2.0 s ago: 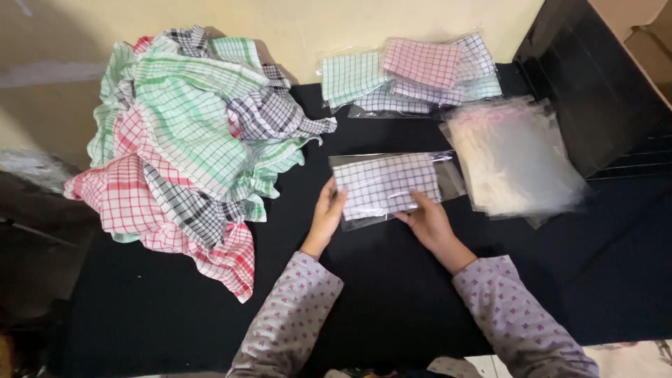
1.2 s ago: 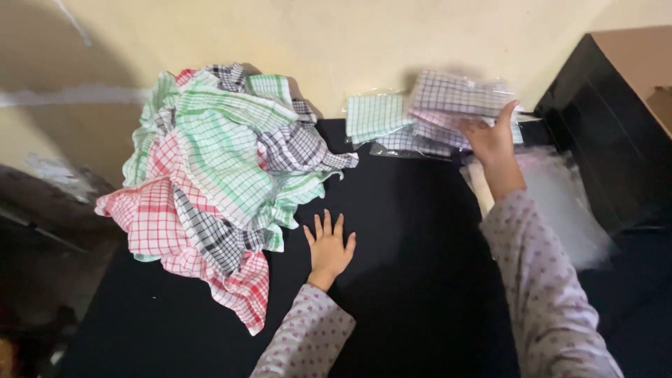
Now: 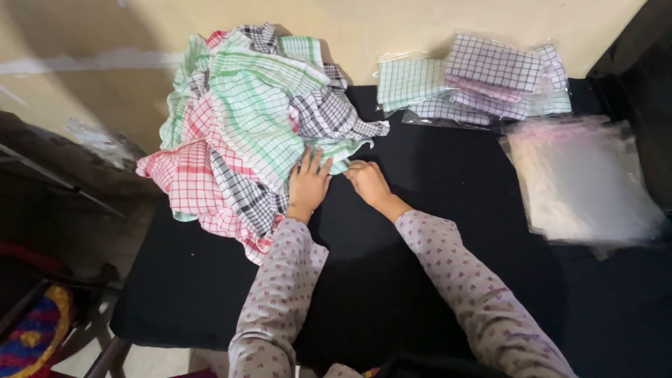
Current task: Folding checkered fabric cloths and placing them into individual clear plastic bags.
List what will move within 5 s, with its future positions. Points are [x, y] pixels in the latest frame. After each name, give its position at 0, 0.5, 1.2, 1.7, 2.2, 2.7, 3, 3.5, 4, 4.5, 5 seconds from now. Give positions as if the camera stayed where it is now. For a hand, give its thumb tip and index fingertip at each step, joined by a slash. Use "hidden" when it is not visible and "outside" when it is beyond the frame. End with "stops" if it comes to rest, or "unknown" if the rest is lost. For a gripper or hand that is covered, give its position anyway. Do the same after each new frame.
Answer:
green and white checkered cloth: [334, 160] [350, 176] [399, 180] [441, 202] [431, 200] [456, 178] [459, 165] [466, 166] [459, 165] [453, 193] [452, 206]
left hand: [330, 177]/[332, 158] [333, 187]/[327, 156] [328, 193]/[311, 149] [319, 194]/[317, 158] [335, 163]/[322, 159] [341, 129]/[340, 123] [362, 111]/[351, 96] [375, 205]/[357, 205] [337, 190]/[336, 194] [323, 214]/[327, 211] [337, 271]/[342, 252]
right hand: [343, 174]/[342, 176] [395, 196]/[392, 199] [522, 219]/[504, 211] [612, 272]/[604, 277] [477, 204]/[469, 181] [540, 117]/[555, 129] [539, 103]/[547, 96] [572, 208]/[592, 208] [567, 237]/[583, 219] [588, 241]/[589, 225] [578, 293]/[559, 265]

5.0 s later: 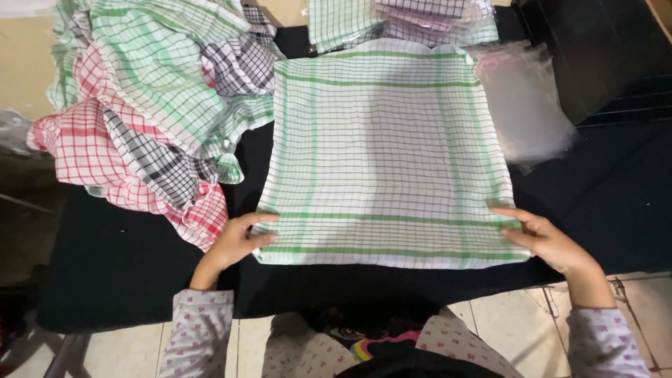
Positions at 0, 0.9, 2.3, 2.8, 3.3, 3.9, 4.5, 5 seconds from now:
green and white checkered cloth: [384, 158] [384, 127] [379, 125] [378, 128] [377, 128] [379, 126] [383, 123] [384, 142]
left hand: [274, 238]/[279, 218] [257, 150]/[271, 140] [329, 140]/[328, 132] [281, 144]/[276, 129] [311, 134]/[314, 130] [319, 151]/[302, 127] [286, 187]/[293, 175] [272, 204]/[286, 197]
right hand: [503, 233]/[488, 210] [505, 157]/[494, 139] [408, 135]/[405, 133] [468, 125]/[465, 115] [450, 117]/[453, 99] [436, 133]/[450, 111] [467, 197]/[459, 175] [501, 205]/[487, 201]

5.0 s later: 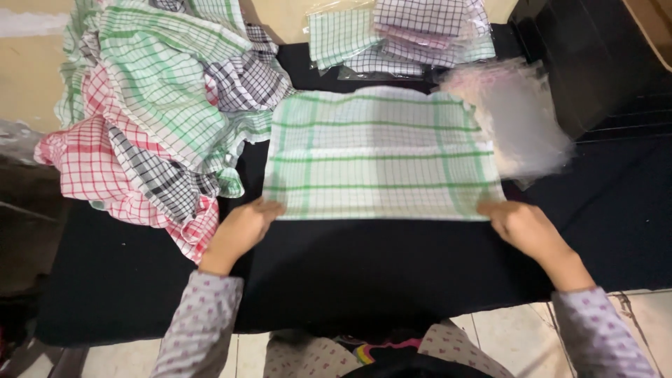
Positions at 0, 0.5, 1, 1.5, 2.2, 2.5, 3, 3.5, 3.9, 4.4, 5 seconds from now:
green and white checkered cloth: [382, 155] [381, 173] [379, 176] [376, 181] [381, 190] [381, 196] stops
left hand: [271, 216]/[285, 208] [356, 214]/[361, 187] [297, 208]/[287, 183] [297, 118]/[303, 101] [287, 145]/[279, 138] [272, 188]/[267, 185] [273, 234]/[262, 228] [283, 223]/[274, 224] [364, 208]/[359, 182] [297, 189]/[288, 171] [278, 198]/[261, 175]
right hand: [499, 218]/[486, 214] [393, 213]/[386, 188] [453, 193]/[456, 169] [445, 119]/[449, 113] [469, 137]/[469, 121] [484, 166]/[474, 157] [491, 208]/[474, 205] [488, 221]/[469, 202] [379, 195]/[377, 169] [444, 180]/[455, 159] [478, 185]/[495, 166]

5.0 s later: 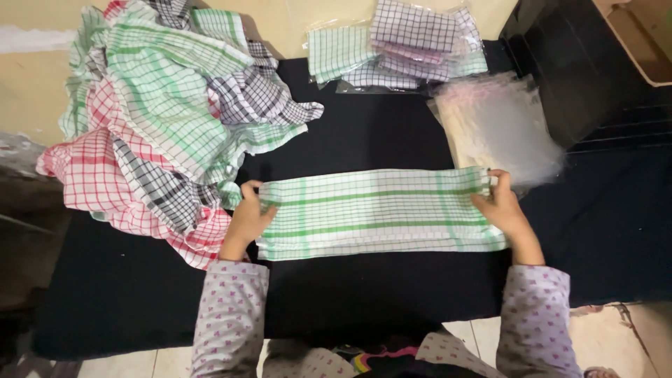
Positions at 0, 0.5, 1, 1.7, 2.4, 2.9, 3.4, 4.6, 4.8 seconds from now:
green and white checkered cloth: [378, 212] [379, 206] [379, 201] [378, 202] [377, 201] [395, 195] [415, 196] stops
left hand: [277, 210]/[260, 187] [279, 223]/[270, 177] [280, 231]/[268, 180] [278, 237]/[268, 181] [281, 235]/[268, 177] [323, 216]/[308, 151] [396, 212]/[394, 168] [363, 241]/[354, 183] [364, 241]/[353, 182]
right hand: [472, 196]/[489, 177] [482, 199]/[483, 168] [475, 192]/[484, 158] [397, 201]/[399, 176] [405, 190]/[406, 169] [365, 175]/[348, 173] [394, 158]/[380, 169] [394, 207]/[401, 157] [366, 192]/[362, 166]

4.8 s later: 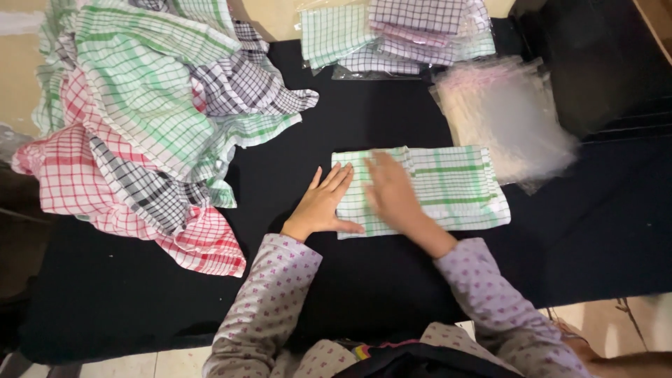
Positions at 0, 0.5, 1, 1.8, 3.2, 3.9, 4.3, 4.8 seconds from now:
green and white checkered cloth: [420, 191] [421, 190] [421, 188] [404, 191] [415, 192] [415, 193] [402, 191] [375, 200]
left hand: [365, 236]/[353, 174] [365, 237]/[352, 173] [361, 194]/[351, 170] [345, 200]/[335, 153] [392, 229]/[381, 176] [382, 198]/[368, 173] [364, 205]/[352, 162] [346, 208]/[338, 161]
right hand: [367, 185]/[363, 157] [384, 170]/[393, 146] [368, 183]/[367, 161] [390, 160]/[366, 161] [393, 168]/[390, 146] [375, 175]/[384, 150] [368, 181]/[370, 156] [366, 176]/[365, 164]

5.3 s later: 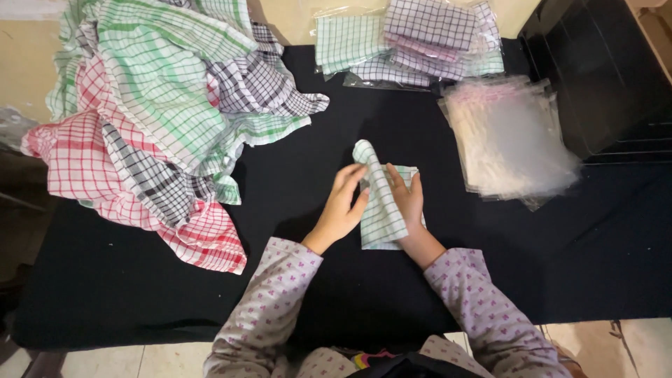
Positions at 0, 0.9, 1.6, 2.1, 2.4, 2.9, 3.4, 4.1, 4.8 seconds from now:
clear plastic bag: hidden hidden hidden hidden hidden hidden hidden [513, 140] [393, 127]
left hand: [367, 190]/[367, 166] [392, 212]/[389, 175] [399, 257]/[409, 207] [389, 244]/[411, 222] [398, 249]/[412, 219] [409, 262]/[422, 237] [407, 272]/[423, 249] [394, 255]/[410, 236] [313, 165]/[362, 171]
right hand: [418, 173]/[386, 164] [421, 167]/[387, 161] [405, 182]/[395, 179] [410, 178]/[418, 156] [409, 170]/[411, 151] [385, 185]/[370, 173] [411, 160]/[410, 148] [496, 166]/[500, 163] [415, 166]/[420, 167]

